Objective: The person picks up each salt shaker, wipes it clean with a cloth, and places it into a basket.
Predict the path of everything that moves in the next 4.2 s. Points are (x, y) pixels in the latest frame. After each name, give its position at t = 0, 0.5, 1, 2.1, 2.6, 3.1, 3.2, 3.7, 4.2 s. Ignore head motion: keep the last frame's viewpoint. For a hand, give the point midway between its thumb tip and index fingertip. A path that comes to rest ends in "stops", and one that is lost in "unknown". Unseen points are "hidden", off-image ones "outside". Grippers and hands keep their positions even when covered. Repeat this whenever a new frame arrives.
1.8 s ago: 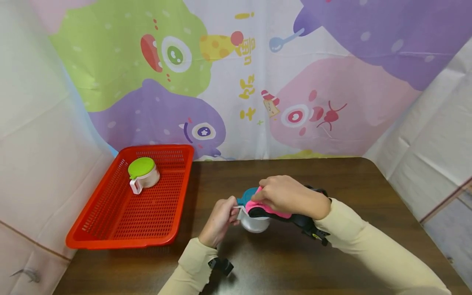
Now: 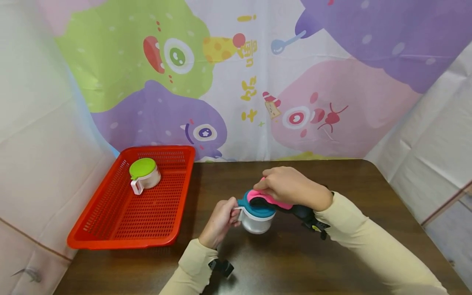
salt shaker with blue lid: (257, 216) (259, 217) (261, 217) (257, 215) (257, 218) (254, 212) (254, 212) (252, 209) (251, 208)
pink cloth with black edge: (274, 202) (271, 204) (275, 201) (281, 204) (272, 213) (282, 214) (285, 212) (289, 209) (292, 209)
right hand: (256, 190) (254, 193) (256, 191) (262, 191) (254, 201) (263, 202) (266, 200) (270, 195) (272, 195)

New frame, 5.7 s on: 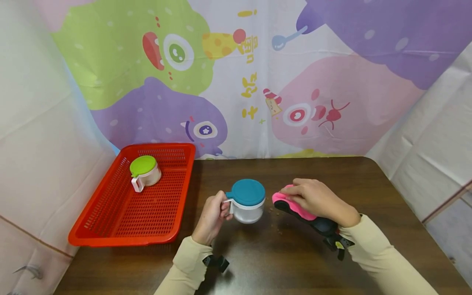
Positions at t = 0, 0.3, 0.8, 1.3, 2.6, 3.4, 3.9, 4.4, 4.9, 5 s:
salt shaker with blue lid: (247, 202) (246, 201) (245, 200) (242, 196) (225, 181) (207, 176) (198, 174) (185, 175) (176, 175) (174, 174)
pink cloth with black edge: (300, 211) (302, 212) (306, 214) (309, 215) (317, 218) (319, 219) (321, 219) (322, 220) (324, 222) (325, 222)
left hand: (224, 200) (223, 200) (222, 199) (219, 195) (200, 183) (181, 179) (173, 179) (162, 179) (154, 178) (153, 178)
right hand: (281, 195) (282, 196) (286, 197) (289, 197) (298, 199) (300, 200) (301, 200) (302, 201) stops

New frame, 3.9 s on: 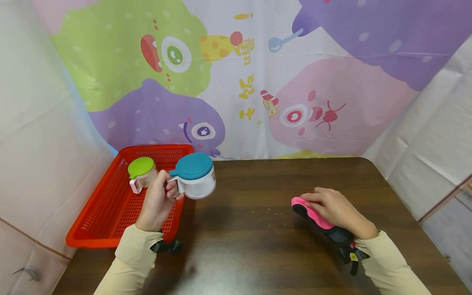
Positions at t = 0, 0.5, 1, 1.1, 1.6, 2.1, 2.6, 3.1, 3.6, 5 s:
salt shaker with blue lid: (195, 175) (183, 176) (174, 176) (172, 175) (165, 169) (157, 165) (156, 164) (154, 164) (156, 165) (160, 167)
pink cloth with black edge: (318, 219) (319, 220) (321, 222) (322, 222) (322, 223) (322, 224) (318, 226) (312, 233) (314, 234) (325, 235)
left hand: (170, 180) (160, 180) (152, 179) (151, 180) (143, 173) (136, 169) (137, 168) (137, 166) (140, 166) (146, 166)
right hand: (299, 200) (300, 201) (302, 202) (302, 203) (304, 204) (303, 204) (300, 206) (295, 215) (294, 216) (309, 222)

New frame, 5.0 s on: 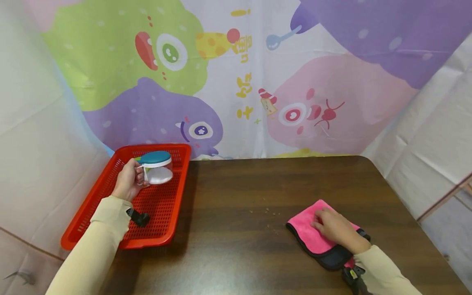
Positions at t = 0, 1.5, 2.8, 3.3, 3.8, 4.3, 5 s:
salt shaker with blue lid: (156, 167) (168, 171) stops
left hand: (142, 166) (160, 167) (160, 176) (159, 180) (161, 181) (158, 178) (157, 169)

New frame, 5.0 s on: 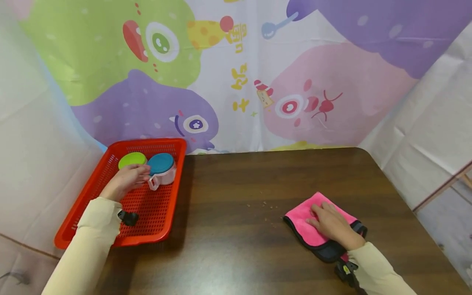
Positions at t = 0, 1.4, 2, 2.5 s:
left hand: (152, 165) (176, 165) (195, 177) unknown

